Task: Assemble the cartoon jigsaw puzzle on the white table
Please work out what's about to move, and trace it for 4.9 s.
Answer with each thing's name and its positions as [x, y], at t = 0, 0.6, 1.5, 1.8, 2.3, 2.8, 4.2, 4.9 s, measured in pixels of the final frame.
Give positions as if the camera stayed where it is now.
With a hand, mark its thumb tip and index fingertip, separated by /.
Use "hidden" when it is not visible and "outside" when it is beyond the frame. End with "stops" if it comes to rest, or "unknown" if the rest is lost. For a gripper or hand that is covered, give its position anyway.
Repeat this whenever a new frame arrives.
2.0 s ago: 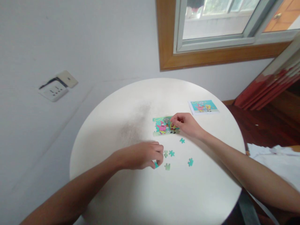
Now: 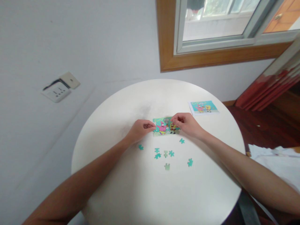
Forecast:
teal jigsaw piece: [157, 156] [157, 156] [157, 156] [157, 156] [157, 158] [160, 140] [181, 126] [181, 126]
left hand: [156, 128]/[156, 128] [156, 129]/[157, 129] [158, 146]/[162, 146] [158, 159]/[161, 155] [157, 160]/[159, 159] [161, 139]/[162, 142] [160, 131]/[162, 133] [160, 131]/[162, 134]
right hand: [173, 121]/[171, 123] [172, 122]/[171, 124] [173, 121]/[171, 122] [173, 120]/[172, 122] [176, 118]/[174, 120] [175, 119]/[173, 120] [183, 125]/[183, 127] [183, 126]/[183, 128]

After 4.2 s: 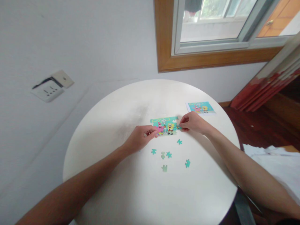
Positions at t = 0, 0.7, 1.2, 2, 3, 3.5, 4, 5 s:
left hand: [157, 132]/[159, 134] [158, 133]/[159, 135] [158, 134]/[158, 138] [154, 131]/[157, 132] [155, 129]/[156, 131] [153, 129]/[154, 131] [151, 131]/[152, 132] [152, 131]/[151, 132]
right hand: [181, 126]/[181, 128] [181, 127]/[181, 129] [180, 127]/[181, 129] [182, 121]/[181, 123] [183, 125]/[178, 128] [181, 122]/[178, 124] stops

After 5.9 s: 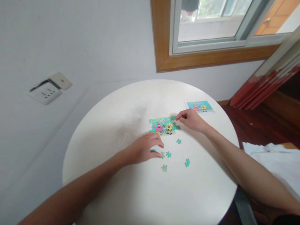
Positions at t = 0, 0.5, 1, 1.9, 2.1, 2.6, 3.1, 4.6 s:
light green edge jigsaw piece: [163, 155] [162, 155] [162, 150] [176, 127] [175, 131] stops
left hand: [162, 157]/[163, 150] [162, 159]/[162, 155] [163, 152]/[161, 152] [156, 132]/[158, 134] [156, 130]/[157, 135] [155, 129]/[158, 136] [154, 130]/[157, 136] [165, 173]/[170, 169]
right hand: [180, 120]/[176, 122] [180, 120]/[176, 122] [180, 120]/[176, 122] [177, 128]/[176, 129] [177, 131]/[177, 131] [178, 130]/[176, 132] [178, 131]/[177, 131] [176, 121]/[179, 124]

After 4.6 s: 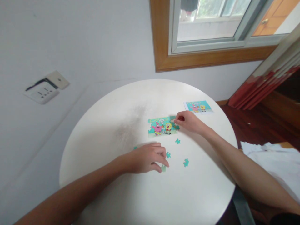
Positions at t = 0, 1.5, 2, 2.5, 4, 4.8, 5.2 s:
light green corner jigsaw piece: [164, 168] [157, 165] [160, 155] [157, 137] [179, 130] stops
left hand: [163, 173]/[168, 169] [157, 166]/[161, 165] [160, 155]/[158, 159] [157, 136]/[158, 133] [152, 128]/[155, 130] [147, 124]/[150, 125] [144, 121]/[147, 123]
right hand: [175, 121]/[178, 124] [173, 121]/[177, 125] [172, 122]/[175, 126] [159, 139]/[161, 139] [180, 130]/[179, 130] [179, 129]/[181, 129] [180, 127]/[182, 128]

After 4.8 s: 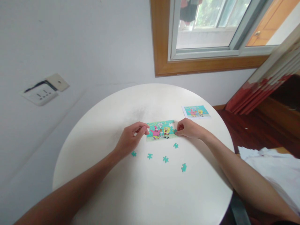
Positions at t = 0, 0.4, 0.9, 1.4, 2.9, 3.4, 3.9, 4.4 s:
left hand: [146, 128]/[149, 129] [143, 125]/[146, 127] [144, 125]/[147, 127] [147, 128]/[149, 130] [149, 131]/[150, 133] [151, 137]/[153, 138] [167, 163]/[169, 160] [165, 165]/[165, 164]
right hand: [177, 134]/[180, 134] [178, 132]/[181, 132] [178, 133]/[181, 132] [178, 124]/[181, 128] [179, 114]/[178, 121] [178, 115]/[178, 122] [177, 116]/[177, 123] [175, 118]/[178, 126]

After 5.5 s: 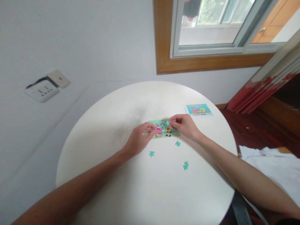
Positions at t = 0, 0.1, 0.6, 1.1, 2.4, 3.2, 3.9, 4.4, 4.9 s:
left hand: [155, 132]/[156, 130] [154, 131]/[156, 130] [152, 132]/[156, 131] [152, 132]/[156, 131] [149, 128]/[151, 127] [145, 124]/[147, 124] [145, 125]/[147, 125] [147, 135]/[151, 136] [152, 157]/[153, 152]
right hand: [168, 123]/[168, 124] [173, 119]/[173, 119] [175, 121]/[174, 124] [175, 122]/[174, 123] [180, 121]/[173, 123] [180, 122]/[173, 123] [188, 111]/[181, 111] [185, 113]/[179, 114] [185, 114]/[179, 114]

